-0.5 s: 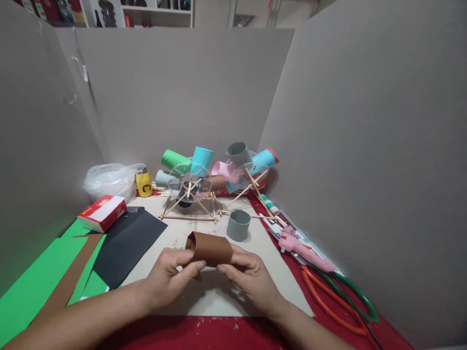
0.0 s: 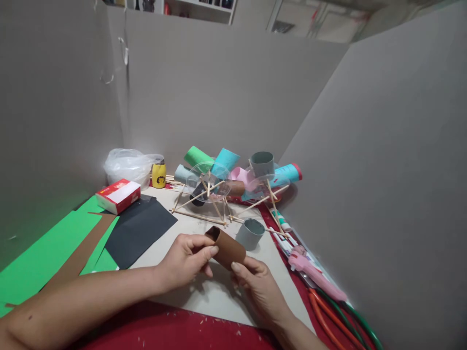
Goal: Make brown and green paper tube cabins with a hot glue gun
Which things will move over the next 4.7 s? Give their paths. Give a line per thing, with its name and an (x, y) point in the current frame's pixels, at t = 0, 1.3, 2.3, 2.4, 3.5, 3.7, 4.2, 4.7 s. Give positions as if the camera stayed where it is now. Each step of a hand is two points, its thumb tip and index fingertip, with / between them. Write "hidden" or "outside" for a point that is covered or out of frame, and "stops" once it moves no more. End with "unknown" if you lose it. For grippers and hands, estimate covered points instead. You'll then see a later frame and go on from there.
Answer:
brown paper tube: (226, 248) (222, 270) (222, 256) (222, 256) (227, 253) (228, 260) (236, 279) (237, 282)
left hand: (221, 250)/(220, 261) (211, 251)/(205, 265) (224, 254)/(223, 263) (222, 251)/(222, 260) (220, 268)/(219, 267) (217, 276)/(214, 271) (221, 293)/(215, 290) (221, 300)/(222, 297)
right hand: (231, 262)/(230, 272) (236, 274)/(230, 275) (228, 265)/(228, 273) (229, 264)/(229, 274) (250, 246)/(238, 243) (243, 249)/(234, 241) (233, 271)/(231, 265) (235, 269)/(237, 274)

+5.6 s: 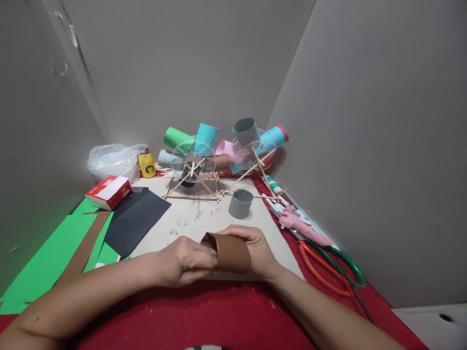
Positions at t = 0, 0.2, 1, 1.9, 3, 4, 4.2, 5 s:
brown paper tube: (228, 253) (221, 235) (207, 222) (208, 224) (210, 226) (257, 231) (246, 236) (212, 254)
left hand: (214, 273)/(208, 283) (213, 242)/(214, 253) (204, 221)/(209, 228) (205, 222)/(211, 230) (200, 219)/(202, 230) (189, 216)/(199, 208) (189, 216)/(198, 207) (204, 248)/(207, 246)
right hand: (220, 247)/(217, 241) (219, 240)/(215, 233) (219, 227)/(227, 245) (218, 230)/(223, 242) (221, 229)/(228, 234) (245, 222)/(253, 246) (240, 226)/(249, 247) (223, 242)/(232, 247)

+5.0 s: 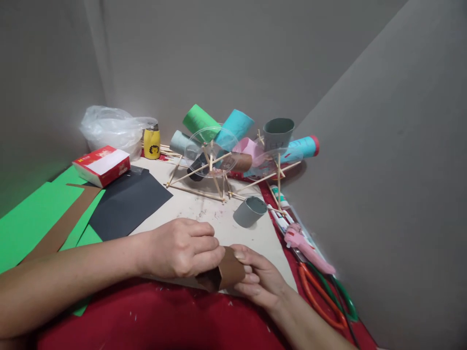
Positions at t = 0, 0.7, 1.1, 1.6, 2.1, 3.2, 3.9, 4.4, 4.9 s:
brown paper tube: (223, 269) (225, 256) (230, 254) (230, 260) (235, 258) (231, 253) (231, 255) (227, 250) (230, 251)
left hand: (221, 265)/(219, 259) (217, 239)/(206, 248) (215, 245)/(201, 255) (214, 242)/(205, 257) (216, 248)/(212, 254) (212, 235)/(208, 251) (210, 244)/(208, 253) (212, 236)/(200, 251) (215, 240)/(202, 258)
right hand: (236, 256)/(242, 261) (224, 253)/(227, 258) (224, 255)/(219, 248) (219, 252)/(217, 245) (220, 253)/(216, 243) (227, 255)/(226, 241) (226, 250)/(221, 245) (227, 250)/(222, 240) (236, 243)/(231, 236)

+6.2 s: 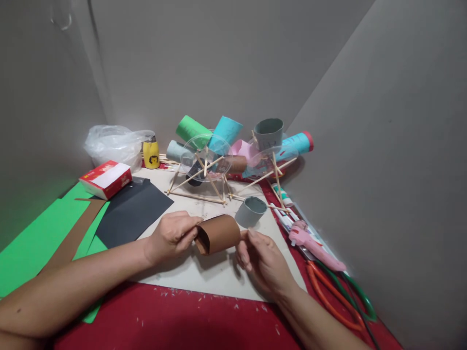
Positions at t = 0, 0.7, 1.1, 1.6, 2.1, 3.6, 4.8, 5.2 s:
brown paper tube: (217, 234) (223, 263) (223, 262) (234, 233) (228, 234) (225, 238) (222, 236) (219, 235)
left hand: (198, 229)/(206, 227) (205, 261)/(215, 253) (206, 260)/(216, 252) (208, 221)/(207, 233) (215, 227)/(212, 243) (218, 234)/(217, 249) (219, 235)/(223, 242) (217, 233)/(221, 239)
right hand: (246, 229)/(237, 246) (232, 237)/(231, 256) (229, 245)/(230, 255) (246, 236)/(244, 250) (241, 240)/(245, 260) (240, 237)/(245, 258) (237, 236)/(245, 260) (233, 240)/(239, 260)

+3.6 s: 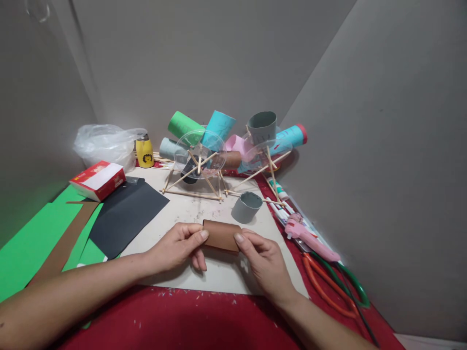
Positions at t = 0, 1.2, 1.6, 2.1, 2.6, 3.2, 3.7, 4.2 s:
brown paper tube: (221, 236) (217, 234) (215, 233) (217, 233) (219, 230) (213, 258) (207, 226) (215, 244)
left hand: (213, 233)/(213, 247) (214, 233)/(219, 240) (212, 232)/(217, 237) (212, 231)/(205, 244) (198, 216)/(201, 219) (204, 248)/(212, 244) (203, 222)/(206, 226) (207, 239)/(200, 244)
right hand: (236, 234)/(241, 255) (232, 234)/(241, 257) (229, 238)/(236, 257) (232, 235)/(239, 253) (236, 228)/(240, 237) (225, 241)/(230, 247) (231, 226)/(229, 237) (222, 246)/(228, 262)

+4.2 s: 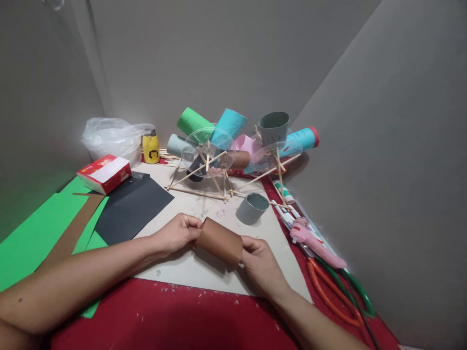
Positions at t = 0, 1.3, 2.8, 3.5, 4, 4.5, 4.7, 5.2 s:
brown paper tube: (220, 242) (222, 239) (245, 215) (223, 258) (217, 262) (208, 259) stops
left hand: (212, 237)/(205, 242) (207, 235)/(204, 241) (205, 218)/(207, 209) (212, 255)/(201, 265) (214, 261)/(203, 277) (208, 261)/(198, 273) stops
right hand: (227, 245)/(233, 261) (227, 245)/(229, 250) (240, 234)/(239, 228) (231, 257)/(228, 260) (225, 256)/(221, 261) (226, 260)/(223, 266) (227, 262)/(224, 269) (223, 259)/(222, 265)

